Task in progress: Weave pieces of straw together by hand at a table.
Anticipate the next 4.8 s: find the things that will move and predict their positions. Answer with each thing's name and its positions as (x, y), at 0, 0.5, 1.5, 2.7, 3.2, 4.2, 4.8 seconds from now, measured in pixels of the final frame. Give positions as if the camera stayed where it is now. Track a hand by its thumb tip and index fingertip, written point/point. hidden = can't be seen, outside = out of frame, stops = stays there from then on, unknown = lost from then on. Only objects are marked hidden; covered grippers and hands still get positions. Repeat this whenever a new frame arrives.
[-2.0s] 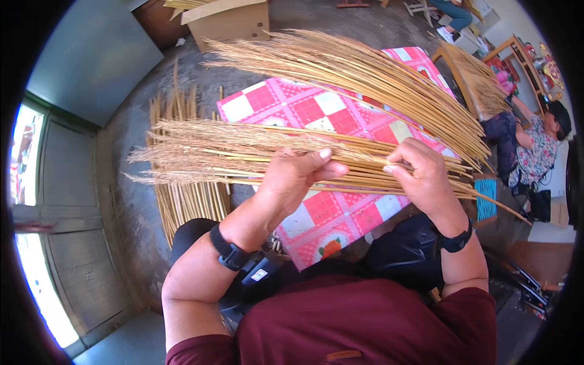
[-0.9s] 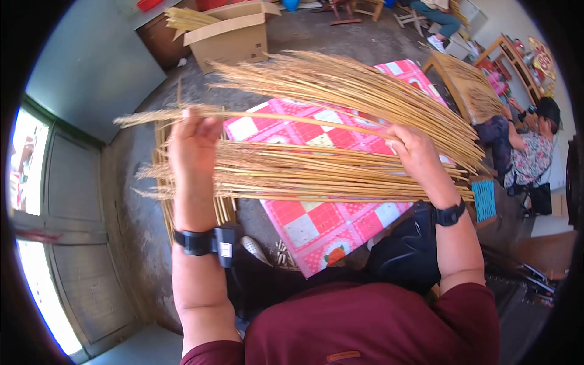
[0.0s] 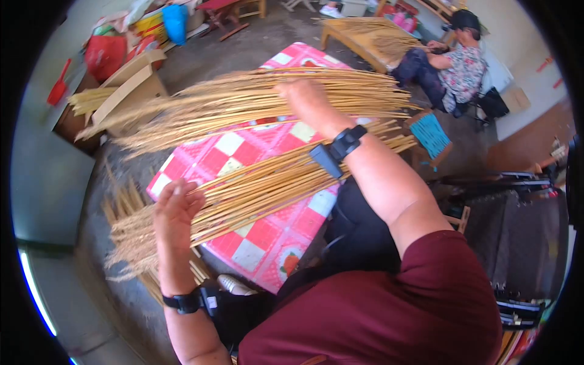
straw stalk with feathery tip: (255, 92) (232, 99) hidden hidden hidden hidden hidden
straw stalk with feathery tip: hidden hidden (232, 165) (244, 169) (246, 173) stops
left hand: (179, 190)/(183, 181) (224, 230)/(224, 220) (241, 221)/(238, 212) (195, 175)/(197, 177) (201, 181)/(206, 178) (185, 186)/(180, 180) (204, 187)/(204, 185)
right hand: (289, 94)/(283, 93) (259, 95)/(250, 85) (249, 160)/(250, 160) (262, 172)/(261, 169) (252, 176)/(252, 175) stops

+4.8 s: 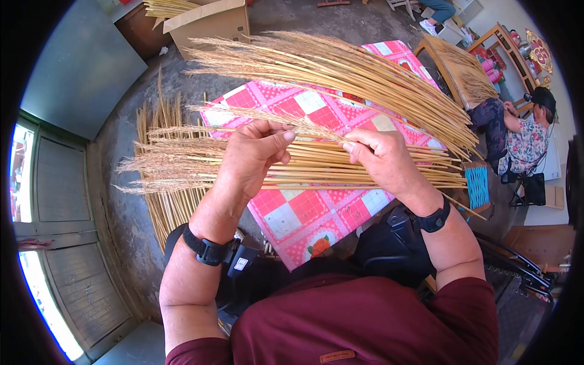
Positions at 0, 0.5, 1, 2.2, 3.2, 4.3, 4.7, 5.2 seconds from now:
straw stalk with feathery tip: (345, 141) (344, 143) (344, 143) (333, 149) (330, 155) (333, 151) (332, 154) (330, 158)
left hand: (290, 132)/(289, 130) (291, 130)/(287, 135) (290, 130)/(289, 133) (308, 151)/(310, 148) (298, 151)/(302, 157) (296, 145)/(298, 149) (313, 158)/(309, 157) (309, 157)/(306, 159)
right hand: (348, 146)/(345, 142) (347, 149)/(345, 144) (347, 148)/(345, 144) (327, 150)/(328, 147) (323, 156)/(321, 154) (323, 153)/(323, 152) (323, 154)/(326, 152) (321, 159)/(324, 155)

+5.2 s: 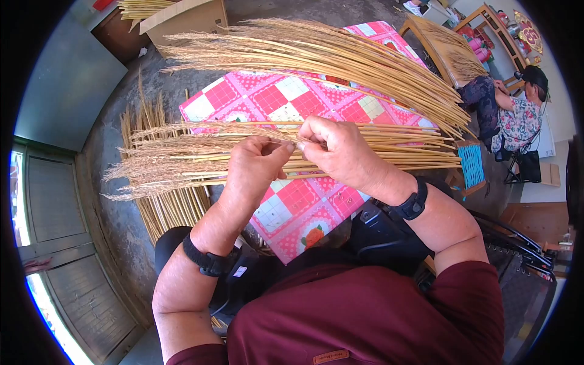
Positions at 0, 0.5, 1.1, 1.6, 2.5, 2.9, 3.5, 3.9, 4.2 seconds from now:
left hand: (292, 146)/(289, 148) (297, 147)/(293, 148) (294, 147)/(292, 155) (299, 148)/(293, 160) (290, 141)/(292, 127) (280, 129)/(283, 128) (279, 134)/(291, 124) (284, 146)/(287, 141) (287, 141)/(287, 140)

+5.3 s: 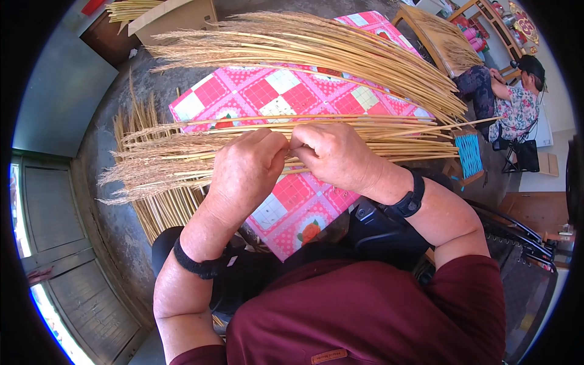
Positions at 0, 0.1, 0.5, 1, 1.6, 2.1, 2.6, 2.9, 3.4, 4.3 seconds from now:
straw stalk with feathery tip: (315, 146) (315, 146) (316, 142) (325, 128) (325, 127) (327, 130) (335, 120) (335, 121) (323, 124) (323, 118)
left hand: (280, 151)/(279, 149) (279, 150)/(276, 151) (210, 109)/(209, 109) (209, 124)/(215, 115) (231, 135)/(231, 136) (226, 126)/(226, 125) (184, 106)/(182, 104) (251, 126)/(255, 110) (250, 105)/(259, 107) (246, 110)/(253, 116)
right hand: (297, 149)/(304, 146) (296, 149)/(304, 147) (304, 140)/(309, 140) (327, 124)/(332, 125) (329, 126)/(334, 124) (325, 129)/(330, 128) (333, 117)/(336, 116) (334, 116)/(331, 119) (321, 124)/(324, 124) (324, 117)/(327, 125)

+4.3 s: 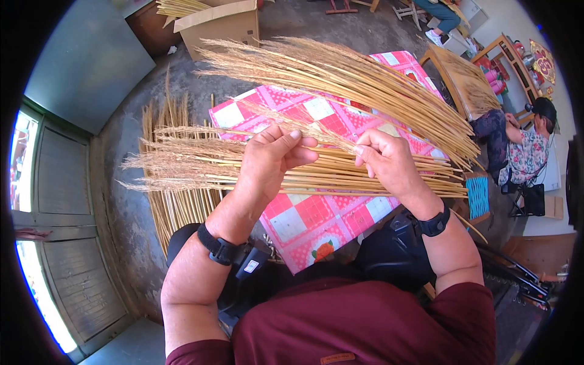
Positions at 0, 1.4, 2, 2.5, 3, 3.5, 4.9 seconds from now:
straw stalk with feathery tip: (358, 149) (361, 152) (348, 159) (346, 156) (347, 147) (343, 149) (328, 136)
left hand: (295, 130)/(300, 137) (284, 125)/(293, 131) (315, 145)/(320, 157) (313, 146)/(318, 157) (285, 123)/(291, 129) (286, 126)/(292, 135) (222, 105)/(245, 107)
right hand: (358, 148)/(360, 155) (362, 151)/(364, 156) (353, 160)/(355, 164) (352, 157)/(356, 160) (361, 157)/(367, 157) (366, 160)/(369, 162) (385, 154)/(388, 151)

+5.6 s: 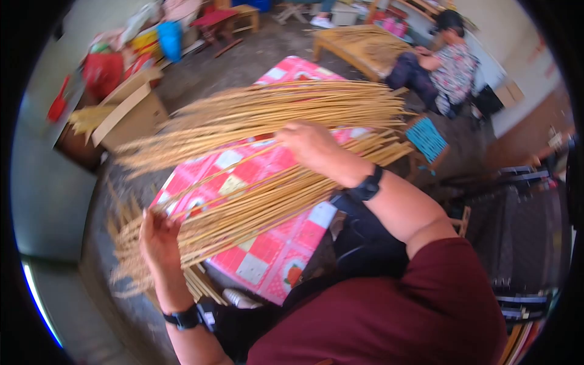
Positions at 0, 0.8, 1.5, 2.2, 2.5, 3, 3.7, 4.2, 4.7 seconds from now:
straw stalk with feathery tip: (269, 178) (269, 178) (224, 178) (209, 189) (229, 188) (274, 193) (211, 206) (204, 214) (203, 207)
left hand: (144, 215)/(153, 213) (188, 215)/(194, 208) (244, 244)/(242, 237) (119, 218)/(128, 213) (149, 209)/(155, 203) (204, 202)/(208, 191) (193, 212)/(193, 211) (200, 213)/(204, 214) (191, 216)/(192, 212)
right hand: (292, 143)/(284, 141) (265, 141)/(259, 137) (241, 167)/(235, 166) (245, 174)/(241, 168) (242, 181)/(237, 172) (255, 194)/(258, 187) (235, 197)/(234, 194) (221, 209)/(219, 201) (221, 197)/(223, 194)

